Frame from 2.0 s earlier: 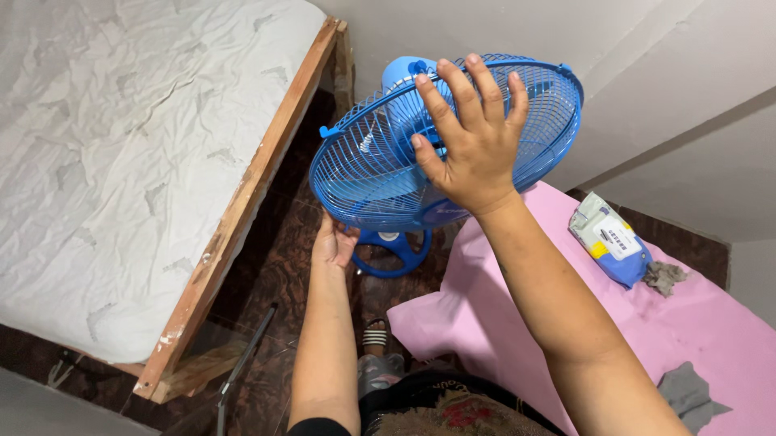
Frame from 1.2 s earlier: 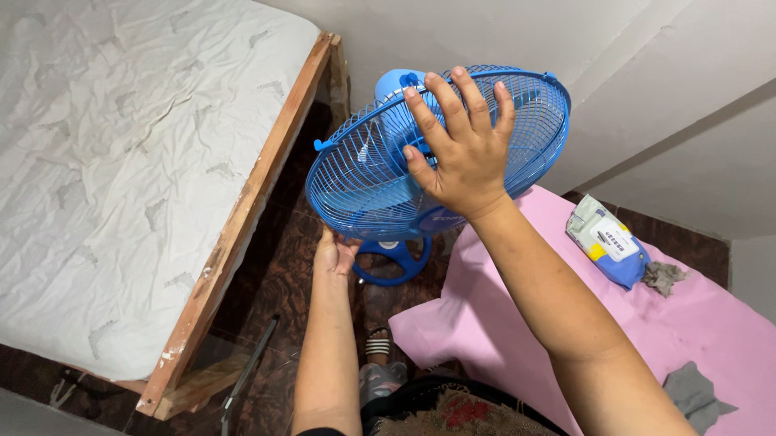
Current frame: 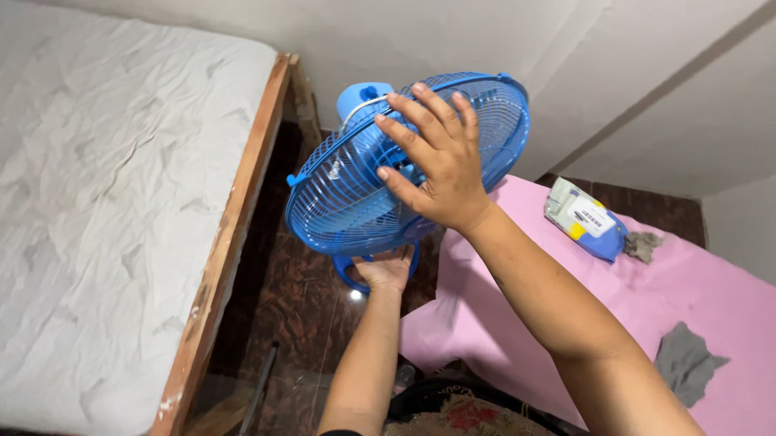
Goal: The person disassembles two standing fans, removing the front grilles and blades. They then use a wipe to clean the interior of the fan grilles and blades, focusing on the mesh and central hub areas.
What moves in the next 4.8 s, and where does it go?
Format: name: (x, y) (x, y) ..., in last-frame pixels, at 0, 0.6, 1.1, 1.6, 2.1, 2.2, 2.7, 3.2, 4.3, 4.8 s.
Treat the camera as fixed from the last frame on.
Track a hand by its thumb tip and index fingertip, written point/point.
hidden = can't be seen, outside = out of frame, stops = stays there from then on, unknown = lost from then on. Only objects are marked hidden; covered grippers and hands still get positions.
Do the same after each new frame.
blue front fan grille: (410, 188) (410, 183) (404, 180) (405, 171) (411, 167) (413, 168) (412, 164) (407, 163) (414, 156) (420, 152)
blue standing fan: (386, 157) (395, 160) (392, 158) (393, 151) (397, 152) (398, 152) (397, 150) (393, 150) (398, 146) (400, 144)
left hand: (351, 246)/(380, 226) (353, 238)/(378, 216) (363, 235)/(389, 214) (355, 240)/(387, 218) (349, 245)/(387, 224) (350, 245)/(384, 224) (346, 247)/(384, 225) (344, 249)/(382, 226) stops
right hand: (382, 166)/(379, 118) (491, 201)/(481, 205) (442, 216)/(437, 214) (431, 220)/(422, 222) (433, 218)/(425, 216) (434, 219)/(425, 215) (438, 220)/(427, 218) (431, 203)/(416, 196) (434, 199)/(421, 192) (432, 198)/(420, 190)

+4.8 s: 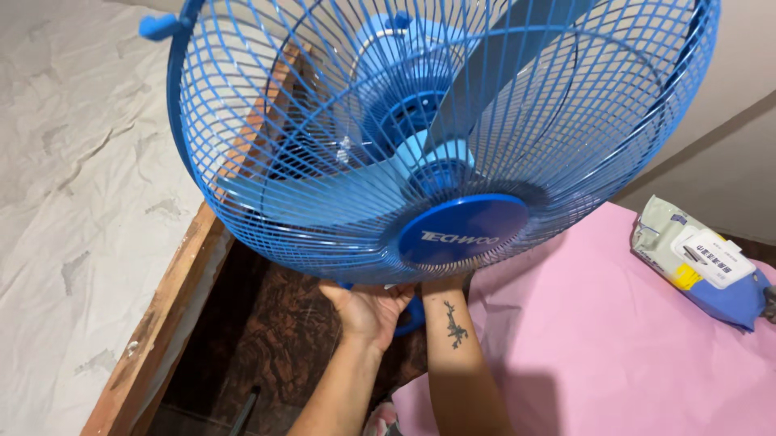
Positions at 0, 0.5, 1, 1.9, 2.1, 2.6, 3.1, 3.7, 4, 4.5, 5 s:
blue front fan grille: (445, 139) (439, 144) (417, 173) (419, 184) (423, 184) (422, 191) (421, 198) (459, 179) (458, 184) (455, 176) (448, 182)
blue standing fan: (418, 127) (412, 129) (406, 156) (399, 165) (401, 165) (400, 171) (404, 172) (430, 151) stops
left hand: (315, 267)/(387, 246) (314, 273)/(385, 248) (325, 260)/(372, 239) (349, 234)/(402, 217) (349, 236)/(402, 224) (354, 236)/(405, 219) (353, 248)/(407, 235) (332, 275)/(358, 245) (335, 281)/(361, 257) (337, 286)/(358, 264) (336, 284)/(357, 264)
right hand: (458, 210)/(443, 199) (459, 216)/(444, 205) (564, 198)/(541, 185) (592, 115)/(575, 126) (596, 111)/(577, 120) (617, 123)/(610, 145) (727, 75)/(694, 53) (657, 109)/(729, 18) (671, 105)/(730, 2) (672, 80)/(707, 9) (666, 77)/outside

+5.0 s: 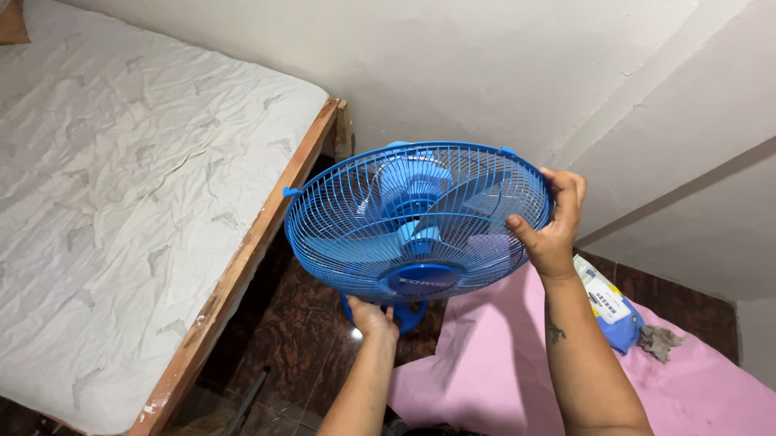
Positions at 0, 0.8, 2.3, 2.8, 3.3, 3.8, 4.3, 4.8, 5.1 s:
blue front fan grille: (421, 237) (416, 282) (594, 405) (628, 381) (661, 391) outside outside outside outside
flat grey cloth: outside outside outside outside outside outside outside (688, 415) (648, 385)
left hand: (346, 291)/(361, 279) (340, 309)/(359, 300) (539, 337)/(533, 317) (557, 349)/(551, 326) (596, 373)/(588, 343) (631, 414)/(631, 390) (634, 418)/(628, 396) (602, 413)/(595, 405) (534, 389)/(535, 382)
right hand: (505, 218)/(543, 171) (544, 298)/(556, 252) outside outside outside outside outside (718, 427)/(725, 418) (662, 385)/(667, 378)

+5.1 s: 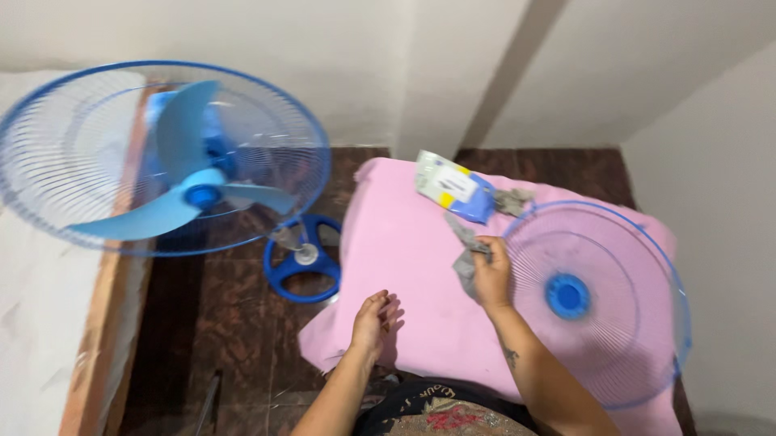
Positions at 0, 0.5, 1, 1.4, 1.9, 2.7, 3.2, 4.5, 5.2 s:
blue standing fan: (206, 176) (206, 176) (206, 176) (188, 179) (186, 182) (185, 180) (180, 178) (174, 180) (170, 179)
flat grey cloth: (468, 257) (433, 242) (432, 256) stops
left hand: (381, 299)/(387, 293) (253, 268)/(252, 261) (176, 243)/(140, 210) (164, 219)/(149, 189) (164, 212)/(154, 181) (160, 211)/(151, 179) stops
right hand: (474, 252)/(476, 244) (417, 248)/(435, 229) (241, 222)/(230, 233) (205, 196)/(182, 223) (195, 202)/(181, 227) (186, 214)/(198, 227) (175, 216)/(214, 220) (177, 216)/(205, 228) (186, 215)/(207, 227)

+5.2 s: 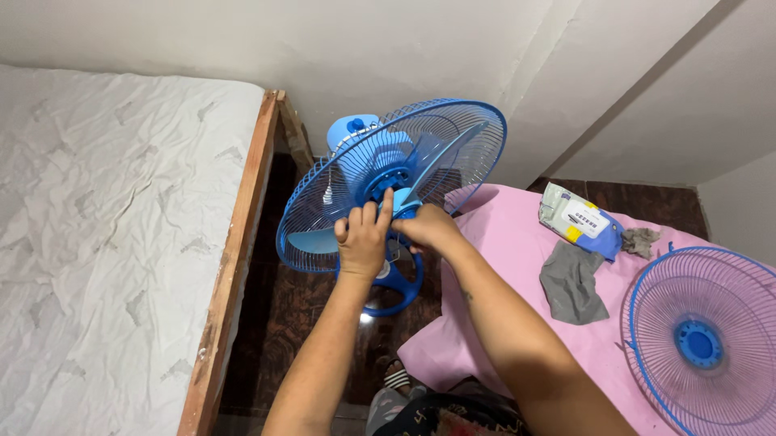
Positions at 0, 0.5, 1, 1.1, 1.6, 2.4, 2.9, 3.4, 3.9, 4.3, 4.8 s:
blue standing fan: (393, 189) (394, 191) (395, 190) (393, 190) (385, 192) (404, 156) stops
pack of wet wipes: (580, 222) (580, 222) (580, 222) (580, 222) (580, 222) (580, 222) (593, 211) (584, 205) (570, 215) (576, 245) (576, 294)
left hand: (377, 218)/(388, 188) (380, 221)/(391, 190) (381, 223)/(388, 189) (382, 223)/(381, 189) (398, 238)/(368, 213) (596, 261)/(586, 251) (632, 229)/(594, 207) (590, 217)/(580, 216) (560, 215)/(557, 216) (558, 247)/(560, 244) (552, 288)/(553, 284)
right hand: (395, 224)/(409, 237) (397, 232)/(415, 234) (391, 229)/(418, 237) (393, 234)/(415, 244) (496, 250)/(502, 262) (675, 292)/(676, 299) (692, 313)/(695, 320) (679, 321)/(680, 324) (657, 337)/(661, 342) (659, 336)/(662, 345) (630, 322)/(631, 327)

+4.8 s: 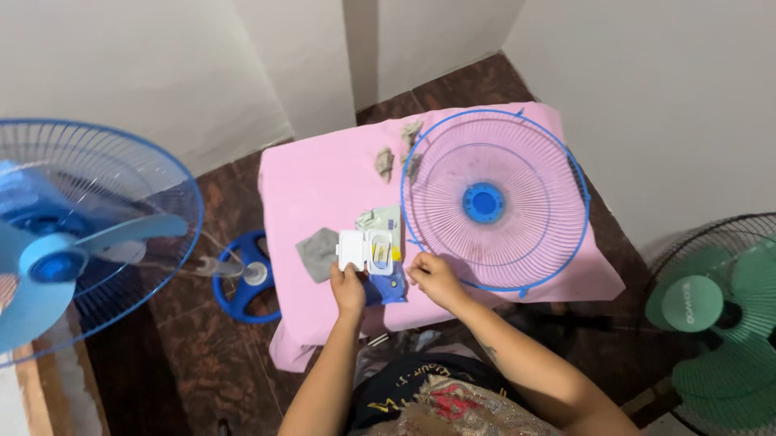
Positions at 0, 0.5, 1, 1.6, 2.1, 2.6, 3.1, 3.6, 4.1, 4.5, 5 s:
clean white wipe: hidden hidden hidden hidden hidden hidden hidden hidden (387, 256) (378, 247) (411, 246)
left hand: (349, 265)/(350, 260) (358, 283)/(336, 271) (376, 289)/(370, 269) (375, 290)/(376, 280) (377, 289)/(378, 281) (379, 289)/(379, 282) (379, 289)/(379, 282) (379, 289)/(378, 284) (379, 289)/(379, 283) (376, 285)/(373, 283) (365, 253)/(364, 254)
right hand: (408, 271)/(412, 275) (386, 268)/(380, 241) (386, 282)/(381, 268) (380, 263)/(378, 262) (380, 260)/(382, 259) (382, 263)/(384, 258) (380, 263)/(383, 263) (384, 266)/(387, 258) (390, 263)/(392, 265) (401, 248)/(392, 248) (433, 230)/(421, 224)

